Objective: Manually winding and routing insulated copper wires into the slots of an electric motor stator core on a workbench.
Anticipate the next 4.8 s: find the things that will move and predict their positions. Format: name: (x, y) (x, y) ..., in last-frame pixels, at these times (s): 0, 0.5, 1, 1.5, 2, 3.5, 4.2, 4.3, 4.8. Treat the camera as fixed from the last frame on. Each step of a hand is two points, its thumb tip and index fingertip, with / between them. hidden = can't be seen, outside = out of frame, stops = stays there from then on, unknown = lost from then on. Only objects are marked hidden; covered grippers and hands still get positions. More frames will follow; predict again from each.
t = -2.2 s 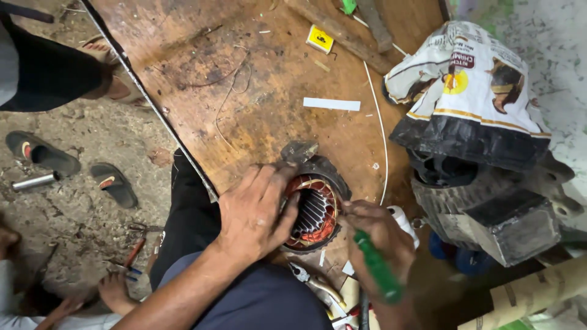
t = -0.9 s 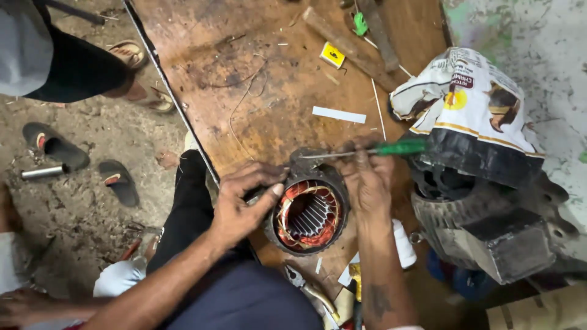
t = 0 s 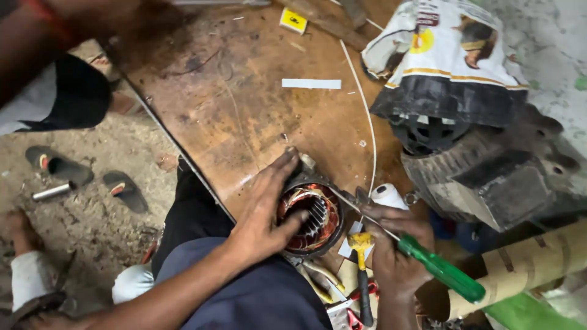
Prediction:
ribbed motor stator with copper windings: (307, 216) (301, 213) (300, 213) (302, 214) (306, 214) (297, 218) (298, 220) (296, 230) (296, 230)
green-handled screwdriver: (408, 246) (381, 227) (365, 240) (387, 228) (399, 241) (385, 244) (378, 254) (449, 274) (325, 249)
left hand: (302, 219)/(291, 157) (292, 208)/(292, 155) (296, 201)/(296, 162) (294, 203)/(295, 166) (297, 201)/(294, 165) (304, 198)/(297, 177) (298, 194)/(294, 174) (271, 176)/(277, 154) (258, 221)/(250, 153)
right hand: (368, 219)/(389, 216) (342, 211)/(355, 205) (331, 207)/(341, 209) (350, 207)/(356, 201) (359, 219)/(377, 218) (357, 224)/(372, 226) (347, 229)/(359, 227) (398, 241)/(414, 248) (282, 264)/(356, 217)

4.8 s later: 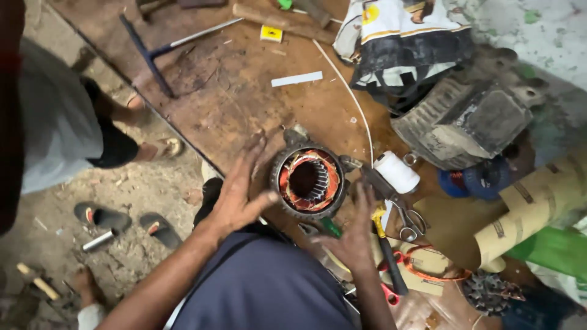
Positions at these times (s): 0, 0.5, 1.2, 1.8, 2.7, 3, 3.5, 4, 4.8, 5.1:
ribbed motor stator with copper windings: (308, 180) (310, 151) (312, 148) (315, 160) (312, 161) (313, 161) (313, 156) (317, 159) (316, 153) (306, 157)
left hand: (279, 196)/(261, 141) (304, 191)/(285, 115) (310, 176)/(277, 126) (303, 138)/(304, 121) (310, 131)/(302, 113) (305, 129)/(307, 111) (215, 96)/(212, 71) (299, 187)/(302, 134) (280, 190)/(262, 138) (288, 201)/(281, 134)
right hand: (309, 242)/(363, 183) (302, 191)/(352, 147) (353, 159)/(346, 127) (366, 156)/(346, 130) (361, 152)/(344, 129) (362, 152)/(348, 128) (365, 146)/(344, 126) (366, 147)/(342, 128) (358, 137)/(359, 118) (317, 159)/(327, 131)

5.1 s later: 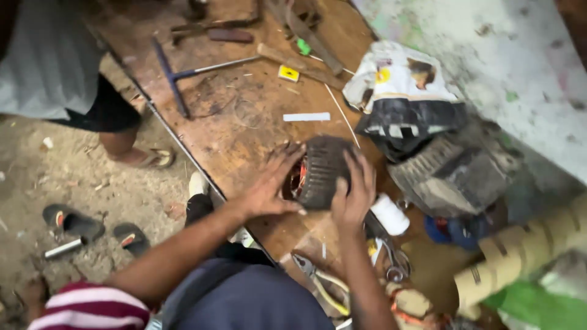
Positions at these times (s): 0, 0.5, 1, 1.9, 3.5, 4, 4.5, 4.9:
ribbed motor stator with copper windings: (321, 172) (339, 168) stops
white and black printed sack: (406, 90) (406, 90) (406, 90) (406, 90) (406, 90) (406, 90) (406, 90) (411, 107)
left hand: (303, 212)/(303, 150) (246, 212)/(255, 180) (242, 211)/(251, 183) (249, 206)/(253, 185) (260, 183)/(255, 173) (261, 191)/(260, 178) (301, 126)/(311, 111) (372, 92)/(387, 81)
right hand: (340, 176)/(349, 152) (310, 242)/(319, 229) (319, 267)/(330, 256) (329, 292)/(344, 288) unknown

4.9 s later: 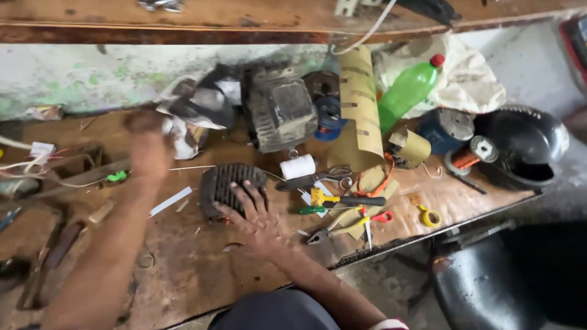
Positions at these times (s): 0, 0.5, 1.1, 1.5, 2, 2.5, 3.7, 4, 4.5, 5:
dark grey cloth rag: (427, 9) (427, 9) (427, 9) (427, 9) (427, 9) outside (331, 239) (242, 257) (140, 223) (176, 255)
white and black printed sack: (197, 110) (202, 117) (208, 95) (196, 97) (191, 103) stops
left hand: (167, 136)/(161, 121) (175, 152)/(167, 122) (194, 126)/(186, 89) (208, 128)/(202, 109) (196, 232)/(185, 216) (185, 261)/(174, 248) (268, 261)/(258, 223) (214, 283)/(211, 259) (119, 291)/(95, 262) (226, 278)/(213, 267)
right hand: (227, 252)/(216, 203) (224, 252)/(217, 204) (348, 274)/(353, 258) (325, 260)/(328, 244) (413, 25)/outside outside (380, 236)/(368, 217) (290, 221)/(282, 213) (223, 181)/(225, 175) (255, 265)/(246, 248)

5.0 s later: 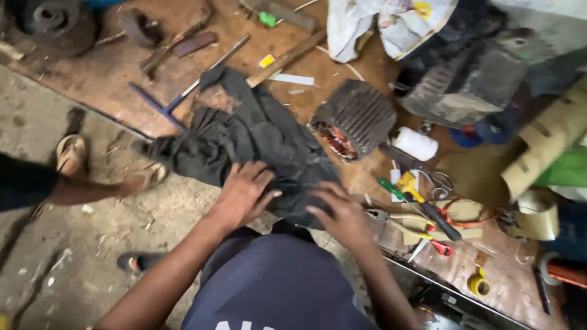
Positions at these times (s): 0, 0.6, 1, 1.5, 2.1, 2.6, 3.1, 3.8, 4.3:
ribbed motor stator with copper windings: (354, 120) (354, 120) (354, 120) (354, 120) (323, 128) (310, 141) (304, 162) (303, 174) (291, 160)
dark grey cloth rag: (252, 151) (245, 158) (243, 150) (243, 161) (237, 159) (237, 159) (237, 159) (229, 143) (243, 155)
left hand: (274, 202)/(271, 184) (309, 195)/(309, 170) (310, 206)/(311, 174) (316, 217)/(323, 176) (313, 213)/(318, 178) (262, 169)/(258, 150) (283, 142)/(279, 118) (282, 150)/(283, 140) (262, 135)/(263, 133)
right hand: (305, 214)/(308, 194) (317, 196)/(332, 180) (316, 204)/(322, 184) (362, 187)/(363, 175) (351, 81)/(355, 77) (314, 125)/(330, 129) (339, 189)/(351, 171) (353, 146)/(357, 143) (315, 135)/(316, 117)

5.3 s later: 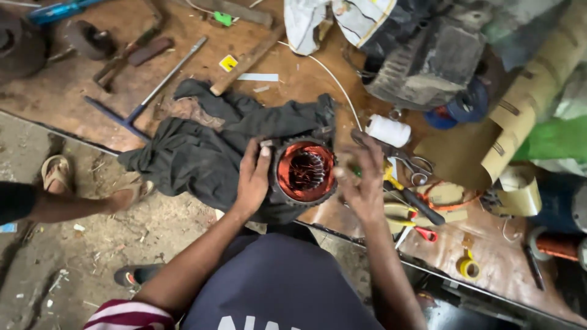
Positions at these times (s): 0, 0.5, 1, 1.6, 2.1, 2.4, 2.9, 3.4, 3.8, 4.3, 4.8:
ribbed motor stator with copper windings: (305, 171) (312, 182) (314, 198) stops
left hand: (264, 146)/(269, 139) (274, 192)/(270, 161) (300, 188)/(304, 176) (311, 208)/(309, 164) (289, 199)/(282, 158) (258, 201)/(254, 170) (300, 188)/(311, 140) (256, 199)/(247, 183) (294, 190)/(290, 189) (290, 222)/(291, 202) (259, 249)/(262, 226)
right hand: (338, 162)/(343, 143) (320, 186)/(326, 184) (342, 209)/(343, 169) (331, 232)/(327, 217) (351, 152)/(353, 139) (441, 167)/(437, 159) (330, 198)/(334, 171) (369, 185)/(367, 166) (401, 230)/(399, 215) (299, 173)/(294, 165) (307, 155)/(304, 151)

